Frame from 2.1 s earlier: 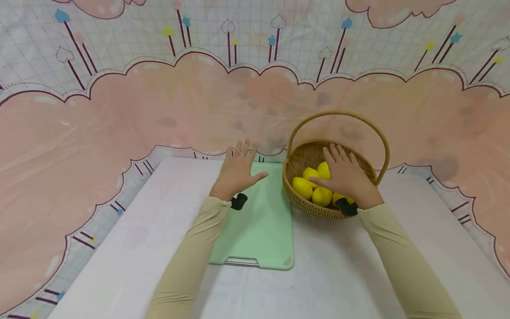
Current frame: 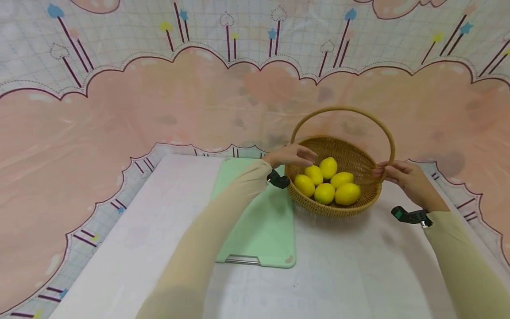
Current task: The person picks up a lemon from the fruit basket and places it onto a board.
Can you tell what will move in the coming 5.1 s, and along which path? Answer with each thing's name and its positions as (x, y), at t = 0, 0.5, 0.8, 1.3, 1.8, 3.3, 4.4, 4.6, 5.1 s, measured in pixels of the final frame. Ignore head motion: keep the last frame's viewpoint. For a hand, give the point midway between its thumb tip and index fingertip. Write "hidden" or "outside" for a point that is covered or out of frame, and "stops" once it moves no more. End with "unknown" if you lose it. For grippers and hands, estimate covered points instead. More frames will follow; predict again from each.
left hand: (309, 160) (335, 164) (347, 173) (350, 180) (346, 191) (345, 194) (343, 196) (346, 195) (351, 194)

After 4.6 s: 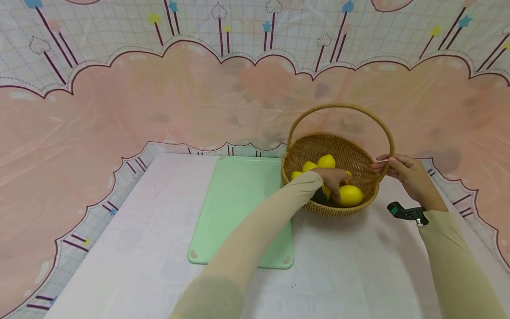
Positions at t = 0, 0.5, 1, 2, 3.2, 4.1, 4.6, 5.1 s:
yellow lemon: (350, 196) (353, 193) (348, 187) (339, 169) (282, 163) (238, 159) (234, 164) (240, 163)
left hand: (343, 193) (348, 191) (343, 184) (334, 167) (275, 162) (233, 158) (228, 162) (233, 162)

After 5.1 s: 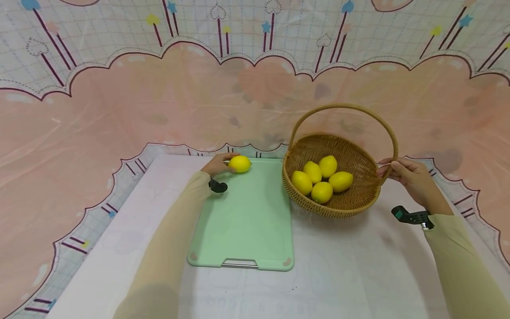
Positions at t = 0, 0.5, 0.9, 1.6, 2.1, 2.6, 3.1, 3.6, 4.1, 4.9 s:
yellow lemon: (240, 164) (260, 165) (263, 166) stops
left hand: (233, 163) (254, 164) (258, 164) (260, 165) (259, 164) (254, 147) (282, 150) (317, 160) (328, 170) (320, 183)
right hand: (379, 164) (379, 164) (379, 164) (379, 164) (379, 164) (378, 164) (376, 164) (373, 162) (372, 156) (373, 158)

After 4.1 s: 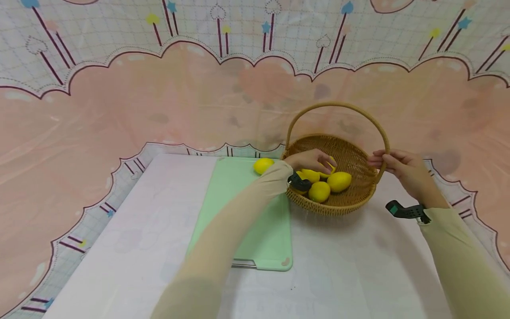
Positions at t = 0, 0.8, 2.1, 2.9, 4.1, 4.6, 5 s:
left hand: (327, 170) (319, 184) (319, 190) (322, 193) stops

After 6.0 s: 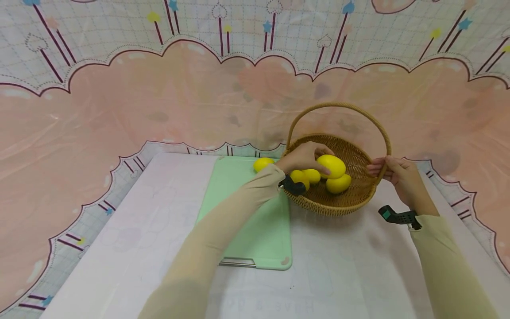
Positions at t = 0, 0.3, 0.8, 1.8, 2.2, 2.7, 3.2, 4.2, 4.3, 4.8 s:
yellow lemon: (331, 167) (316, 164) (283, 158) (243, 162) (236, 164) stops
left hand: (327, 164) (313, 160) (282, 154) (240, 159) (232, 161) stops

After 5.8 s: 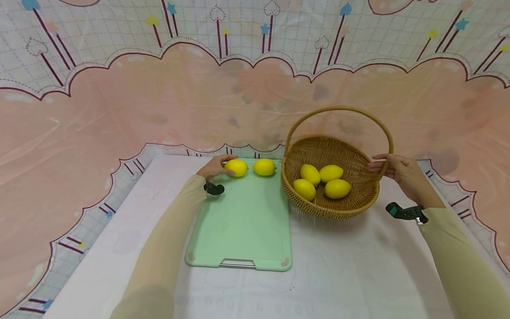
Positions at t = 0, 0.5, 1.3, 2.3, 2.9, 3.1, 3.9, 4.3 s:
yellow lemon: (304, 190) (304, 190) (304, 190) (304, 190) (304, 190) (304, 190) (311, 193) (317, 199)
left hand: (232, 165) (232, 166) (227, 155) (280, 158) (309, 165) (314, 168) (313, 185) (316, 193)

